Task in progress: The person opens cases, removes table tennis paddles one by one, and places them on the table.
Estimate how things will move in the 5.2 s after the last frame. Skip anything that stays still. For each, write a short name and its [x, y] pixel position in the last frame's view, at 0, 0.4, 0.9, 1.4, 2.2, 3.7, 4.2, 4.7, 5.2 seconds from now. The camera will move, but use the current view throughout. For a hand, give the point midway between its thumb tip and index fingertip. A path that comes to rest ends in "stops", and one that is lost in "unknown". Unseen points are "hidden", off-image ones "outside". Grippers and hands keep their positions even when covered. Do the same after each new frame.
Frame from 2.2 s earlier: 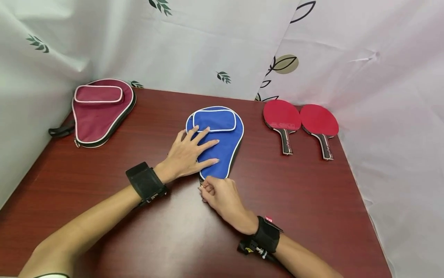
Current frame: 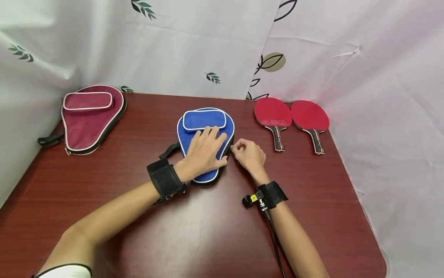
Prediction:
blue paddle case: [206, 143] [206, 143] [203, 142] [183, 146] stops
orange-red paddle with gray handle: hidden hidden [214, 136] [214, 136] [214, 136] [215, 136] [218, 134] [245, 136] [297, 150]
left hand: [226, 147] [221, 142] [196, 137] [150, 142] [130, 158] [128, 156] stops
right hand: [234, 148] [234, 149] [234, 149] [233, 150] [234, 151] [215, 151] [220, 150] [250, 154] [304, 174]

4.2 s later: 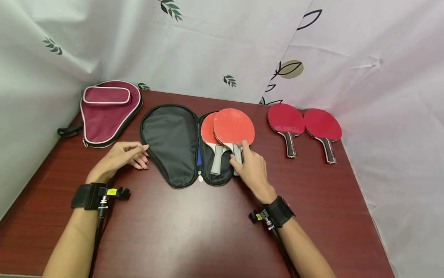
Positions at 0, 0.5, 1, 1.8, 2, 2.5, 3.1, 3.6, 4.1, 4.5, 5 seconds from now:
orange-red paddle with gray handle: [234, 136] [262, 140] [312, 157] [345, 188] [349, 191] [351, 199] stops
right hand: [237, 152] [266, 158] [318, 181] [353, 213] [357, 215] [359, 225] [359, 220] [359, 220] [367, 209] [359, 201] [325, 183]

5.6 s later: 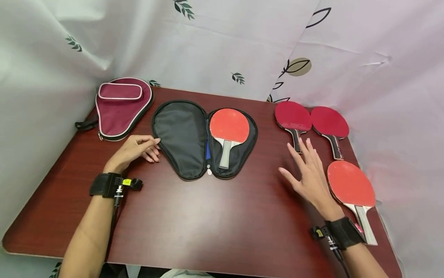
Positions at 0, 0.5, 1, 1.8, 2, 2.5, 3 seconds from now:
orange-red paddle with gray handle: [229, 134] [229, 134] [229, 134] [229, 135] [230, 135] [233, 132] [245, 132]
right hand: [288, 160] [264, 153] [243, 141] [225, 146] [228, 146] [233, 144] [249, 146]

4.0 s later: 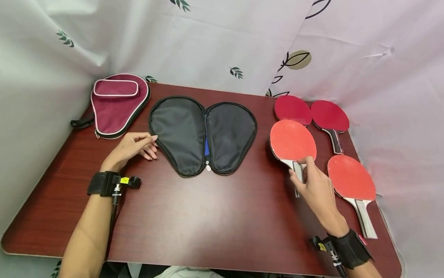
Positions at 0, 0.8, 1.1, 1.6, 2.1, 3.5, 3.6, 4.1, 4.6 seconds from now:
orange-red paddle with gray handle: [293, 151] [310, 175] [311, 180] [309, 182] [308, 181] [308, 185] stops
left hand: [155, 143] [155, 142] [155, 142] [155, 142] [155, 142] [153, 143] [153, 143] [153, 143] [144, 123]
right hand: [298, 170] [316, 196] [317, 201] [313, 202] [311, 200] [298, 124] [290, 126] [264, 121] [258, 122]

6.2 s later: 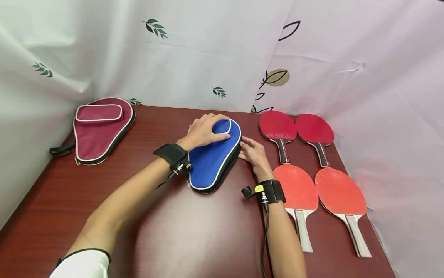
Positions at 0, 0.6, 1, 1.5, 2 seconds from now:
blue paddle case: [214, 153] [213, 154] [209, 153] [191, 149] [155, 134]
left hand: [230, 127] [232, 135] [224, 165] [198, 174] [161, 155]
right hand: [242, 140] [243, 141] [231, 146] [208, 154] [171, 137]

